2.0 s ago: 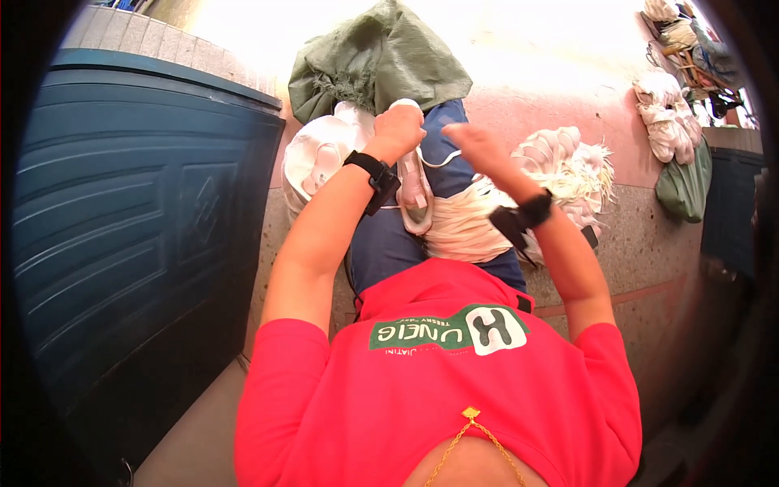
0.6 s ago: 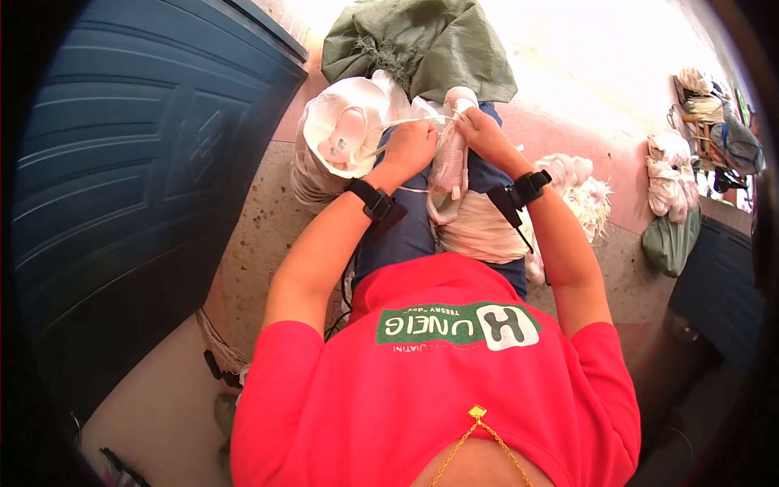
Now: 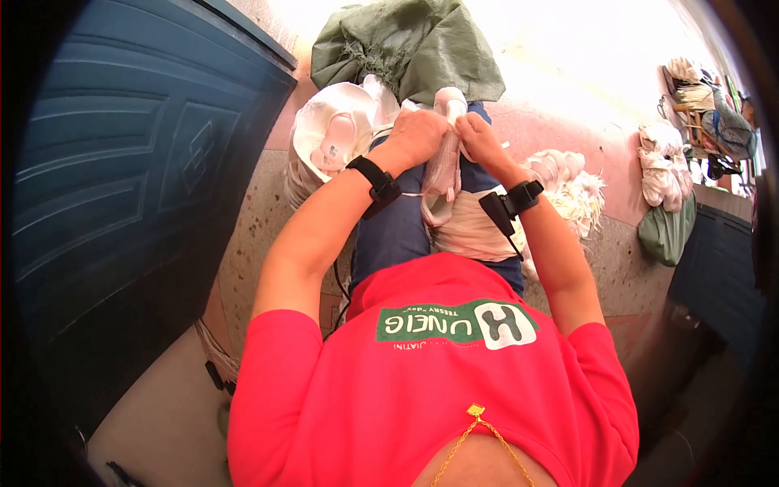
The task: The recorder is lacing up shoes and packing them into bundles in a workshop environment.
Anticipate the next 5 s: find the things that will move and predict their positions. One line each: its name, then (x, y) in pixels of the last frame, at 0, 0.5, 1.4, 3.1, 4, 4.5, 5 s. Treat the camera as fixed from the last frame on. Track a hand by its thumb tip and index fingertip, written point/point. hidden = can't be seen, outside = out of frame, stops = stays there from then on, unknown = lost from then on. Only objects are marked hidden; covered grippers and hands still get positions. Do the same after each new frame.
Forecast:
pale pink sneaker: (443, 158) (441, 167) (436, 165) (466, 173) (440, 164) (443, 168) (443, 173)
white flat shoelace: (446, 124) (438, 129) (430, 139) (436, 136) (551, 141) (589, 138) (612, 137)
left hand: (440, 132)/(436, 133) (440, 148)/(432, 137) (423, 146)/(423, 142) (449, 153)/(448, 154) (427, 116)/(424, 120) (440, 94)/(434, 90) (455, 141)/(456, 140)
right hand: (457, 119)/(457, 125) (443, 138)/(443, 145) (433, 148)/(434, 148) (462, 141)/(445, 135) (677, 99)/(649, 79) unknown

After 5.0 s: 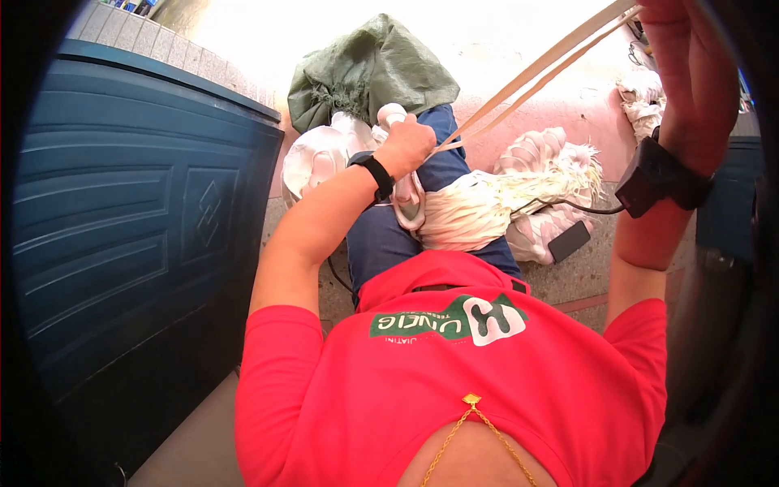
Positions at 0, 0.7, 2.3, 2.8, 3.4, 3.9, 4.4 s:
pale pink sneaker: (405, 177) (407, 174) (408, 164) (405, 166) (404, 167) (405, 167) (424, 161)
white flat shoelace: (523, 85) (522, 90) (420, 148) (410, 148) (423, 151) (427, 151) (427, 134)
left hand: (419, 146)/(421, 146) (416, 145)/(419, 140) (377, 123)/(376, 141) (385, 143)/(384, 141) (391, 139)/(392, 145) (408, 119)/(401, 128) (410, 117)/(401, 125)

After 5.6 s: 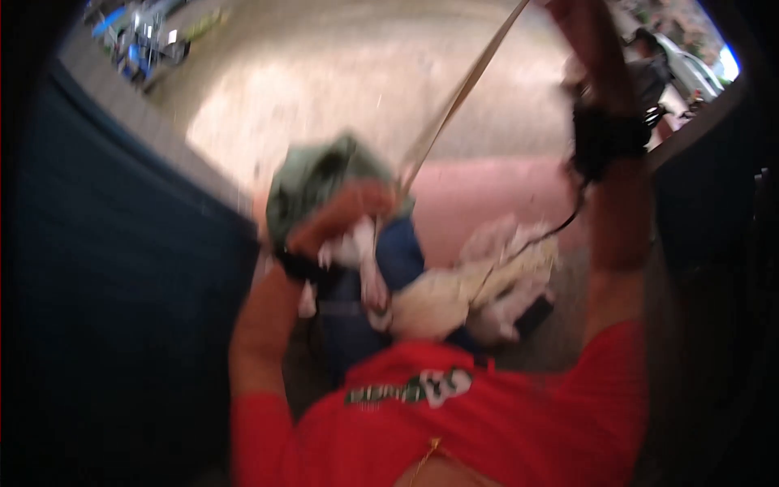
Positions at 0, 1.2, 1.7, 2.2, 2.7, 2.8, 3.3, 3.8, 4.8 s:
white flat shoelace: (460, 95) (364, 257) (362, 258) (365, 257) (382, 247) (382, 246) (372, 254) (369, 255) (380, 240)
left hand: (381, 209)/(387, 208) (347, 277)/(349, 278) (345, 272)/(345, 274) (353, 267)/(351, 268) (367, 256)/(366, 255) (368, 259)/(367, 256) (373, 272)/(361, 270) (361, 275)/(358, 273) (384, 237)/(380, 229)
right hand: outside (394, 258)/(391, 258) (384, 262)/(382, 261) (384, 263)/(382, 262) (389, 256)/(393, 255) (390, 255)/(396, 255) (385, 265)/(393, 265) (390, 264)/(388, 263) (384, 264)/(381, 259)

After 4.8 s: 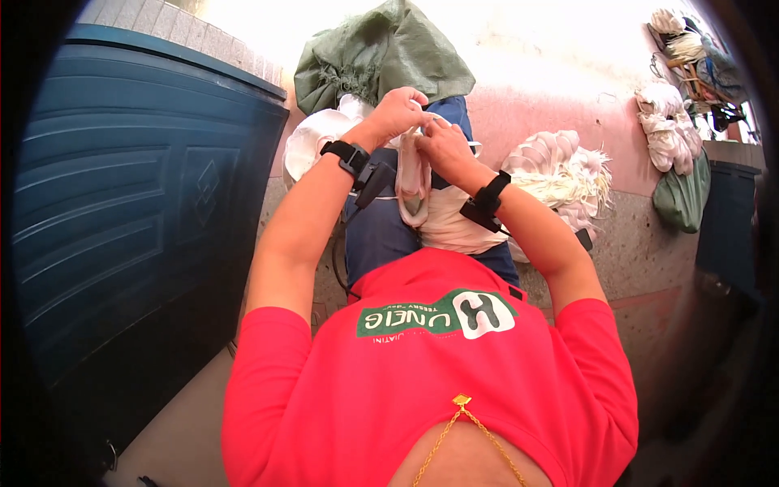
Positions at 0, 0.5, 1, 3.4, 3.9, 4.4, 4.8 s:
white flat shoelace: (426, 122) (473, 121) (545, 125) (445, 84) (407, 145) stops
left hand: (432, 119)/(428, 108) (442, 141)/(440, 128) (418, 111)/(422, 110) (339, 76)/(351, 82) (311, 124)/(313, 134) (382, 163)/(386, 169) (384, 159)/(383, 160)

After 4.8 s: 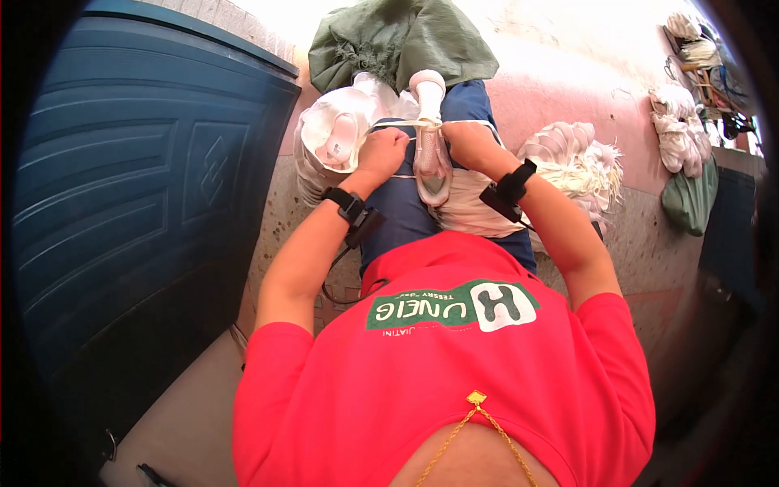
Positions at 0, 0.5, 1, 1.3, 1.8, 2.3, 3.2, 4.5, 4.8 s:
white flat shoelace: (426, 124) (430, 126) (436, 125) (476, 120) (466, 126) (460, 125) (451, 125) (534, 112) (505, 106)
left hand: (406, 136)/(403, 138) (420, 141)/(407, 138) (419, 128)/(416, 125) (460, 114)/(460, 97) (466, 109)/(460, 92) (446, 101)/(445, 93) (411, 138)/(407, 140) (445, 126)/(445, 137) (432, 123)/(432, 133)
right hand: (452, 142)/(454, 141) (448, 137)/(455, 139) (455, 138)/(460, 138) (451, 142)/(451, 138) (494, 105)/(489, 102) unknown

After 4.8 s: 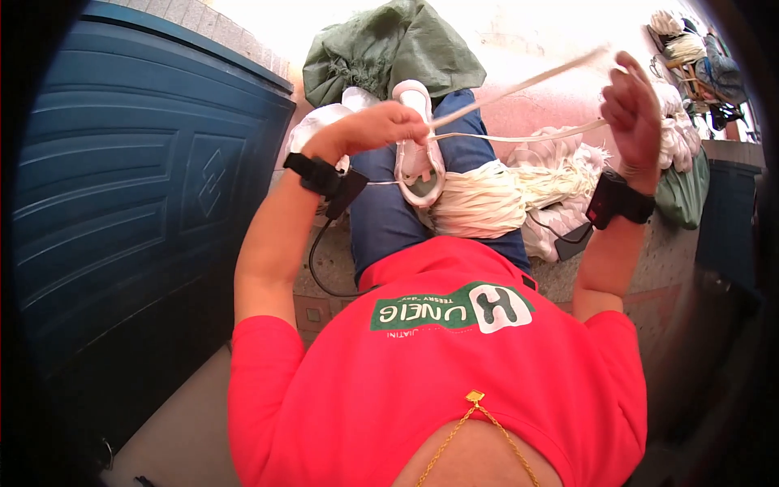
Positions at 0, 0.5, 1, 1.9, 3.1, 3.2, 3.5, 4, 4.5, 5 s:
white flat shoelace: (487, 107) (384, 132) (427, 135) (443, 137) (428, 145) (432, 144) (440, 139) (422, 144) (417, 138) (416, 137)
left hand: (420, 129)/(420, 138) (237, 82)/(250, 82) (399, 147)/(400, 151) (414, 148)/(410, 149) (417, 152)/(412, 139) (415, 158)/(409, 143) (421, 144)/(419, 138) (416, 168)/(404, 171) stops
right hand: (630, 78)/(610, 62) (423, 187)/(426, 188) (419, 170)/(422, 179) (424, 178)/(425, 186) (442, 149)/(448, 157) (449, 150)/(454, 160) (461, 117)/(459, 129) (434, 149)/(432, 148) (427, 144)/(428, 143) (427, 156)/(417, 143)

